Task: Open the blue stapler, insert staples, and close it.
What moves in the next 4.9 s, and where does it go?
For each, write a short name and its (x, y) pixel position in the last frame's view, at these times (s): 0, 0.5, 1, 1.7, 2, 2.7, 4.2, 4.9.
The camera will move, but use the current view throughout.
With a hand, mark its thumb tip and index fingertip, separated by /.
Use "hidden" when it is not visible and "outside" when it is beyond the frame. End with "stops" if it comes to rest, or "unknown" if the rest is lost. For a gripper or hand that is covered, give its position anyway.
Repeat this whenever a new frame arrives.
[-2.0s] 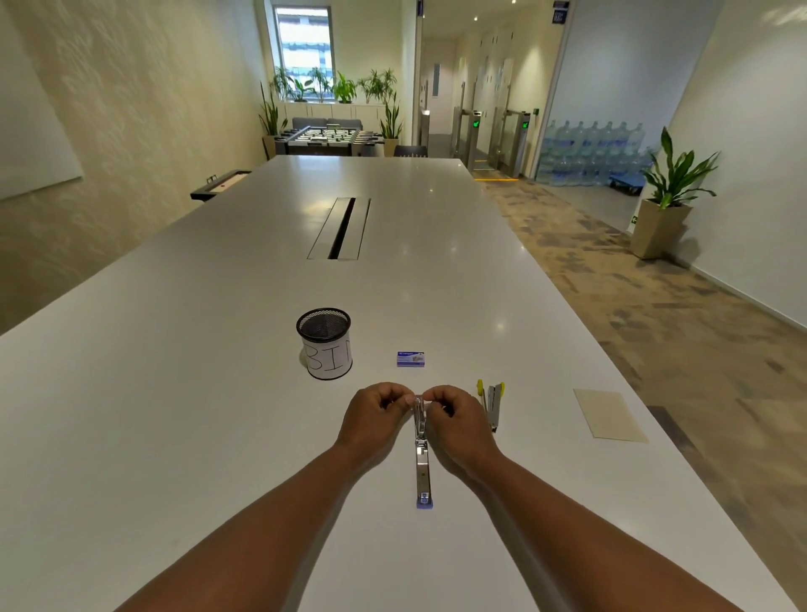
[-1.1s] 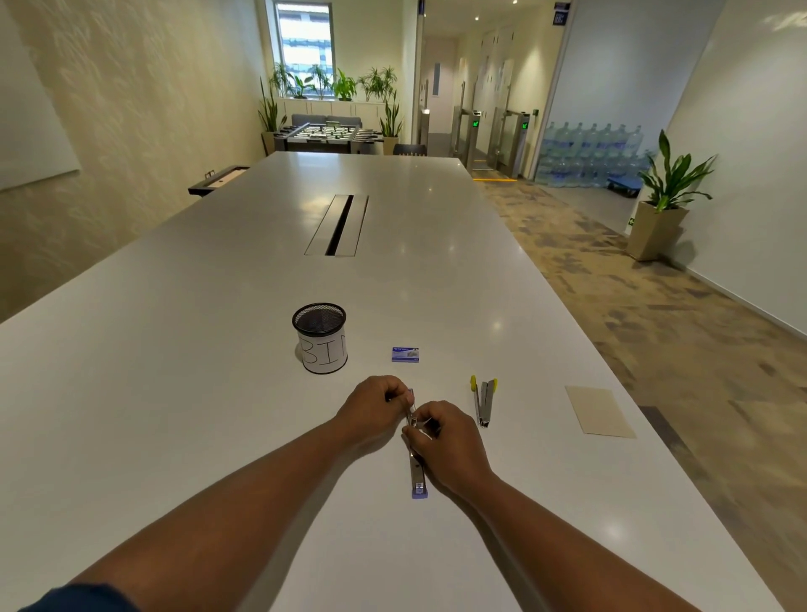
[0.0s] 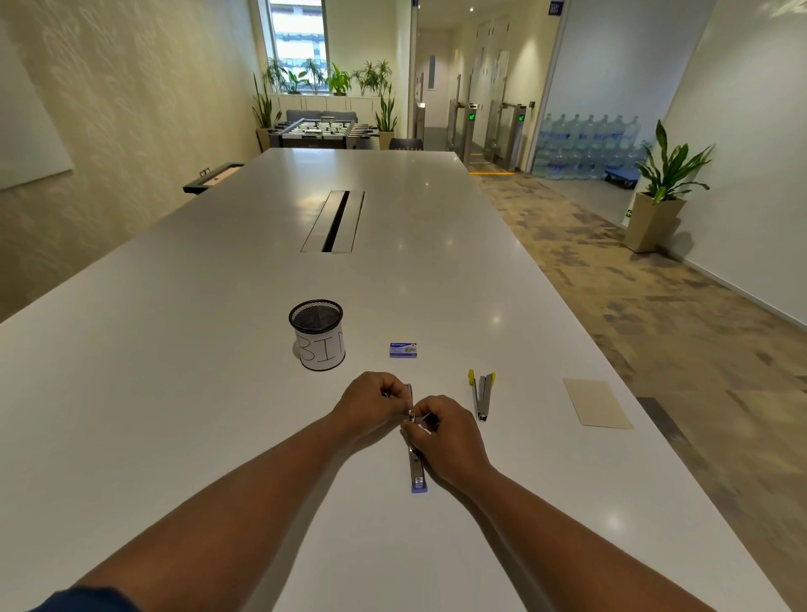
blue stapler: (414, 432) (414, 432) (415, 433) (413, 434) (413, 435) (410, 436) (415, 425) (413, 402)
left hand: (404, 408)/(409, 404) (402, 403)/(407, 388) (403, 395)/(407, 393) (419, 412)/(411, 388) (410, 409)/(408, 391) (404, 401)/(411, 393) (422, 405)/(405, 372) (401, 374)/(384, 356)
right hand: (407, 422)/(414, 422) (406, 422)/(413, 423) (410, 422)/(413, 418) (413, 418)/(420, 405) (412, 420)/(419, 402) (410, 421)/(417, 403) (411, 430)/(422, 414) (420, 431)/(419, 408)

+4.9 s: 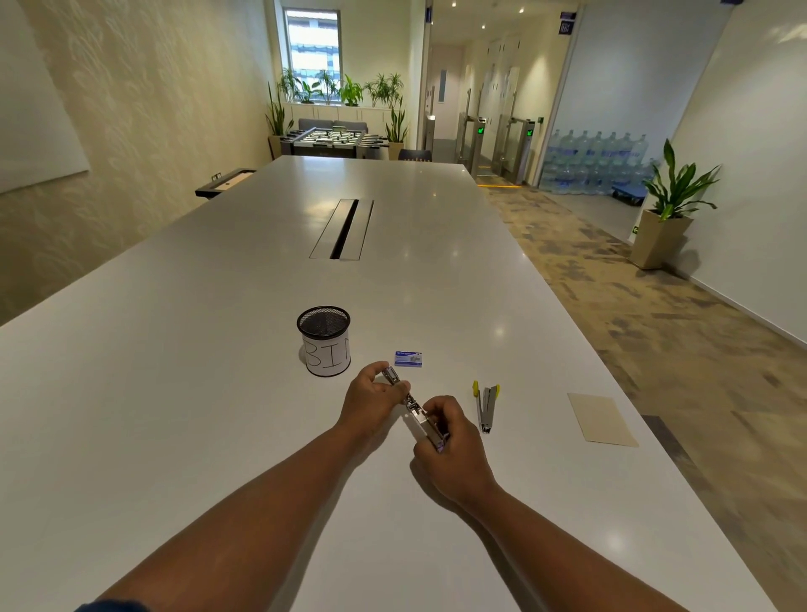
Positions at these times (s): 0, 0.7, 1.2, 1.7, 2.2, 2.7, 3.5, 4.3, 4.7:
blue stapler: (417, 411) (410, 399) (408, 407) (408, 425) (409, 431) (408, 434) (410, 425) (416, 415) (420, 409)
left hand: (406, 383)/(390, 365) (412, 406)/(413, 377) (383, 358)/(408, 391) (394, 371)/(398, 407) (408, 377)/(401, 414) (405, 385)/(402, 414) (399, 384)/(410, 404) (396, 384)/(399, 412) (399, 389)/(402, 417)
right hand: (423, 441)/(423, 418) (413, 416)/(417, 401) (406, 427)/(410, 407) (398, 433)/(416, 449) (398, 433)/(414, 448) (398, 433)/(413, 447) (402, 429)/(415, 436) (410, 420)/(413, 420) (415, 418)/(419, 423)

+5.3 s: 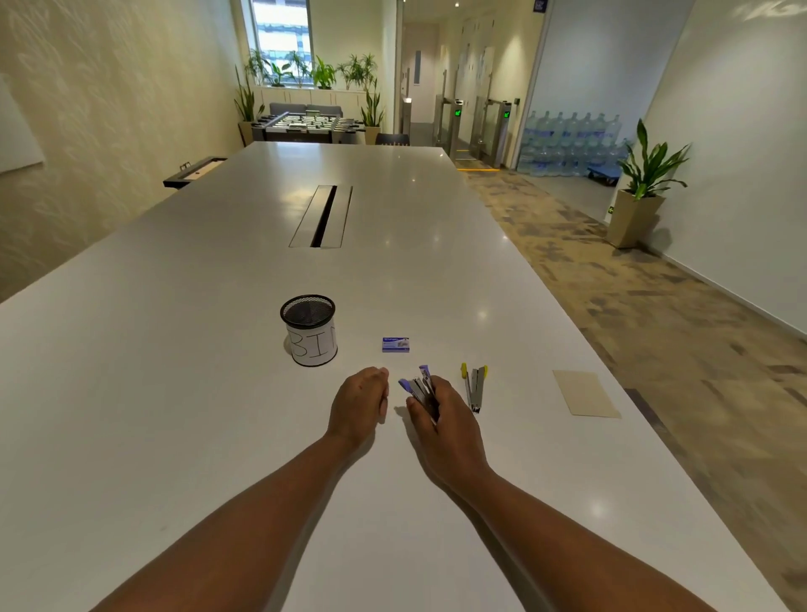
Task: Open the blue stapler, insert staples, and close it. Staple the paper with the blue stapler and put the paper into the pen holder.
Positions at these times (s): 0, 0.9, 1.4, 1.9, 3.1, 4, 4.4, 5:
blue stapler: (422, 392) (607, 405) (598, 405) (605, 406) (436, 393) stops
beige paper: (585, 394) (585, 394) (583, 385) (574, 384) (399, 405) (396, 417) stops
left hand: (385, 370)/(385, 396) (566, 416)/(553, 384) (587, 415)/(567, 354) (566, 399)/(565, 377) (399, 390)/(402, 392) (400, 398)/(405, 396) (401, 392)/(405, 395) (400, 391)/(403, 398)
right hand: (415, 397)/(420, 394) (604, 421)/(604, 413) (592, 412)/(593, 413) (601, 420)/(602, 407) (408, 401)/(412, 390) (411, 400)/(415, 400) (411, 401)/(415, 401) (411, 402)/(416, 407)

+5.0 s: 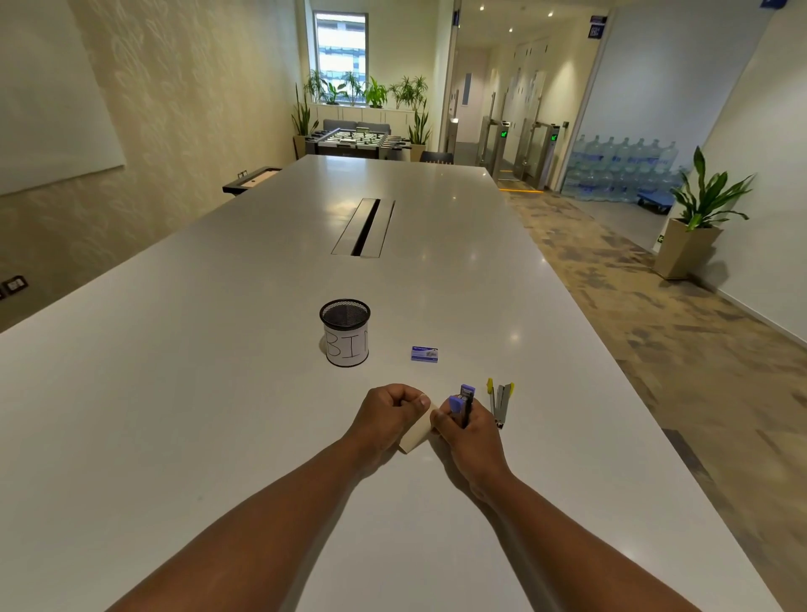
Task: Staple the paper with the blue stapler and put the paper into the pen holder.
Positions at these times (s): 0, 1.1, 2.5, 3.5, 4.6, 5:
beige paper: (419, 428) (414, 428) (422, 427) (424, 421) (419, 407) (426, 407)
left hand: (426, 398)/(428, 405) (421, 398)/(424, 404) (425, 398)/(423, 405) (417, 396)/(415, 404) (405, 390)/(406, 397) (415, 400)/(415, 392)

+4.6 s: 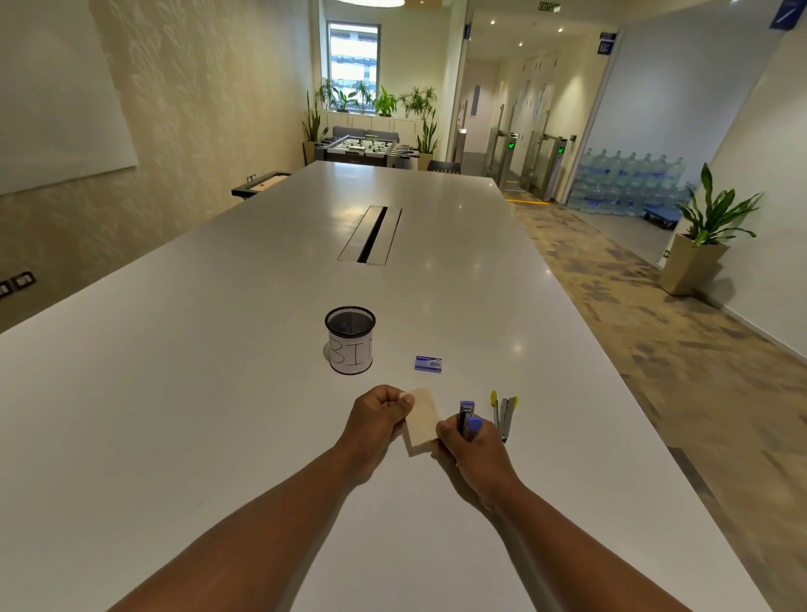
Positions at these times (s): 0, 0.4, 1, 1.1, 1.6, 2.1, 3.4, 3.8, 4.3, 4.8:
blue stapler: (468, 423) (478, 420) (483, 419) (483, 417) (458, 414) (446, 411) (445, 410) (444, 409) (448, 415) (443, 410)
beige paper: (421, 418) (428, 418) (427, 404) (420, 396) (428, 381) (440, 374) stops
left hand: (408, 399)/(409, 407) (417, 410)/(418, 402) (403, 399)/(409, 400) (398, 396)/(402, 397) (414, 388)/(406, 392) (422, 383)/(414, 387) (426, 389)/(419, 391) (442, 374)/(440, 367) (450, 378)/(460, 377) (429, 365)/(448, 371)
right hand: (443, 421)/(441, 439) (449, 417)/(447, 432) (456, 406)/(456, 423) (457, 405)/(457, 418) (445, 393)/(445, 397) (434, 382)/(434, 375) (439, 376)/(431, 374) (437, 374)/(431, 371) (436, 384)/(434, 376) (436, 374)/(426, 374)

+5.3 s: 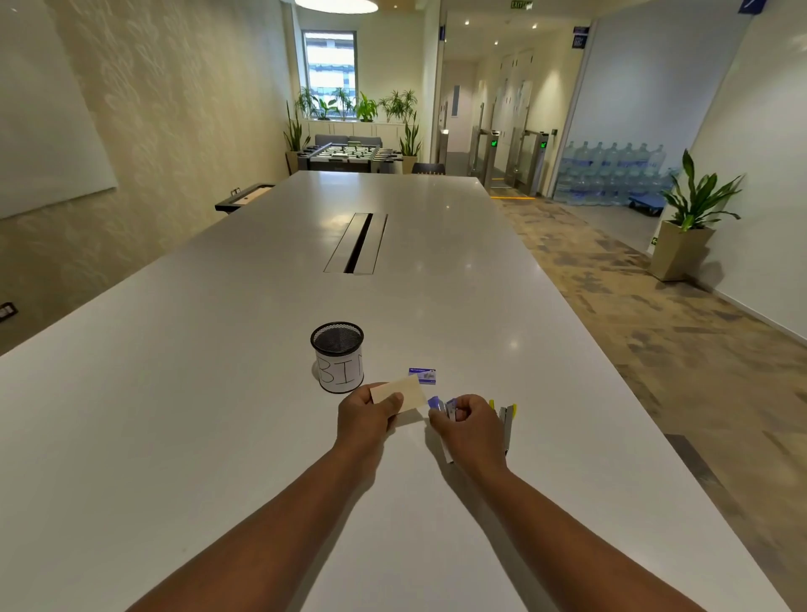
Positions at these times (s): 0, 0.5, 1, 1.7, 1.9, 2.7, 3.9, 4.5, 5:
beige paper: (400, 395) (397, 397) (415, 385) (429, 335) (429, 333) (429, 341) (424, 365) (426, 367) (422, 373)
left hand: (398, 398)/(392, 387) (394, 401)/(387, 389) (404, 396)/(409, 383) (394, 332)/(414, 317) (398, 326)/(411, 320) (400, 343)/(413, 341) (414, 351)/(402, 350) (420, 355)/(404, 352) (413, 360)/(403, 359)
right hand: (432, 411)/(447, 413) (433, 405)/(453, 418) (456, 377)/(450, 389) (462, 337)/(455, 327) (462, 328)/(453, 326) (463, 330)/(452, 334) (445, 370)/(438, 350) (447, 370)/(441, 351) (447, 376)/(439, 361)

